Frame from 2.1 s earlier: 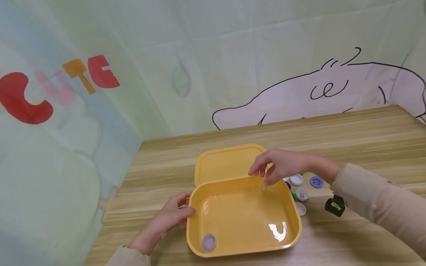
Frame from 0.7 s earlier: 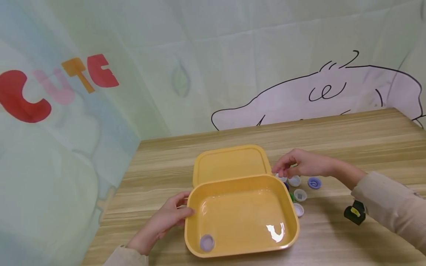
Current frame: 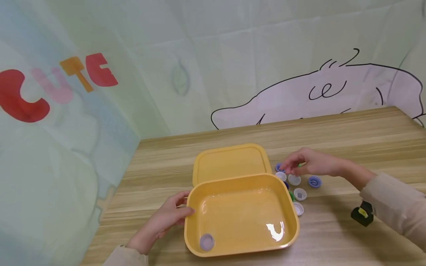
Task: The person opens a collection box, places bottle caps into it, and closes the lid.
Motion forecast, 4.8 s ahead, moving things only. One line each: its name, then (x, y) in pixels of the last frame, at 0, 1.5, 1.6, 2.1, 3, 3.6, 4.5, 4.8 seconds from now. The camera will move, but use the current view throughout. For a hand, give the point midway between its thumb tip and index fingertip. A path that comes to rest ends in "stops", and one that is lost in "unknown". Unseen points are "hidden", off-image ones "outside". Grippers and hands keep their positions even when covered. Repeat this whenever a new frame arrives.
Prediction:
purple bottle cap: (315, 182) (315, 182) (315, 182) (315, 182) (315, 181) (315, 180) (310, 173) (307, 171)
right hand: (277, 172) (299, 171) (300, 171) (305, 175) (303, 181) (302, 181) (297, 174) (294, 172)

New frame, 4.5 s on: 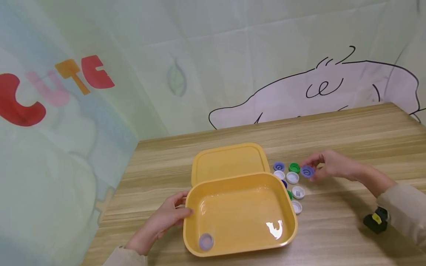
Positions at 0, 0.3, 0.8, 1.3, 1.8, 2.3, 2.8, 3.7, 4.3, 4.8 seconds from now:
purple bottle cap: (308, 171) (304, 169) (295, 166) (287, 163) (278, 164) (271, 165) (265, 167) (250, 171) (239, 173) (230, 174)
right hand: (295, 173) (292, 171) (284, 166) (276, 165) (267, 165) (260, 166) (255, 168) (240, 171) (229, 174) (221, 176)

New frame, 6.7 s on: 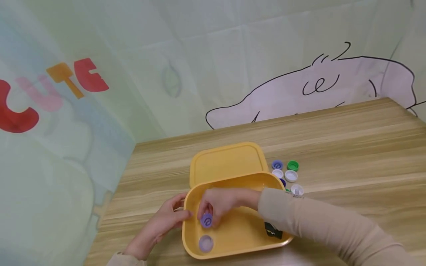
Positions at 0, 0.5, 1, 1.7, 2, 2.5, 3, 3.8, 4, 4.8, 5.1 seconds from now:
purple bottle cap: (207, 221) (207, 227) (205, 229) stops
right hand: (200, 222) (200, 228) (198, 229) (197, 230) (197, 229) (198, 224) (195, 217) (199, 204) (200, 201) (210, 188) (214, 184)

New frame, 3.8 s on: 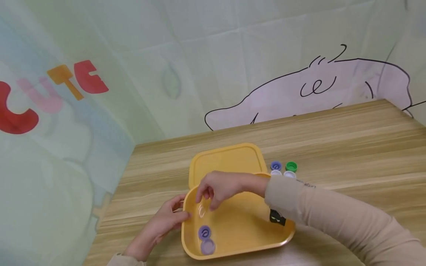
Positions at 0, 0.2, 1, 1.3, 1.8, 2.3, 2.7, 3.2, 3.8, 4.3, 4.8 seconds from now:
right hand: (198, 205) (199, 202) (209, 189) (213, 185) (223, 178) (233, 175) (243, 171) (258, 166) (269, 165) (274, 166) (278, 165)

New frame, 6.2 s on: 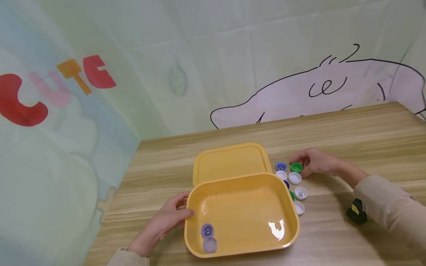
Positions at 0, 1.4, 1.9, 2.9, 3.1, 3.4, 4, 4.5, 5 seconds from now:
green bottle cap: (297, 167) (301, 162) (300, 162) (293, 158) (290, 158) (287, 157) (283, 155) (278, 156) (268, 157)
right hand: (285, 169) (289, 165) (288, 164) (281, 160) (278, 160) (275, 160) (271, 157) (266, 157) (258, 159)

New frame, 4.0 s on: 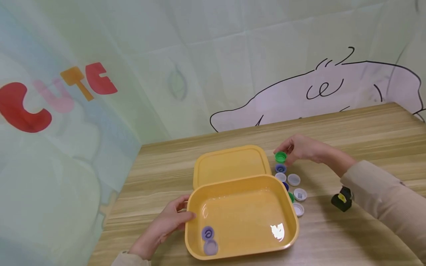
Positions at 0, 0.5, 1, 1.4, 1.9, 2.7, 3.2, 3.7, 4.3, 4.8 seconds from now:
green bottle cap: (281, 157) (275, 157) (266, 159) (260, 161) (256, 162) (247, 167) (242, 171) (237, 175) (233, 176) (225, 182)
right hand: (270, 158) (265, 159) (257, 160) (251, 162) (247, 164) (238, 169) (233, 173) (228, 177) (225, 178) (218, 185)

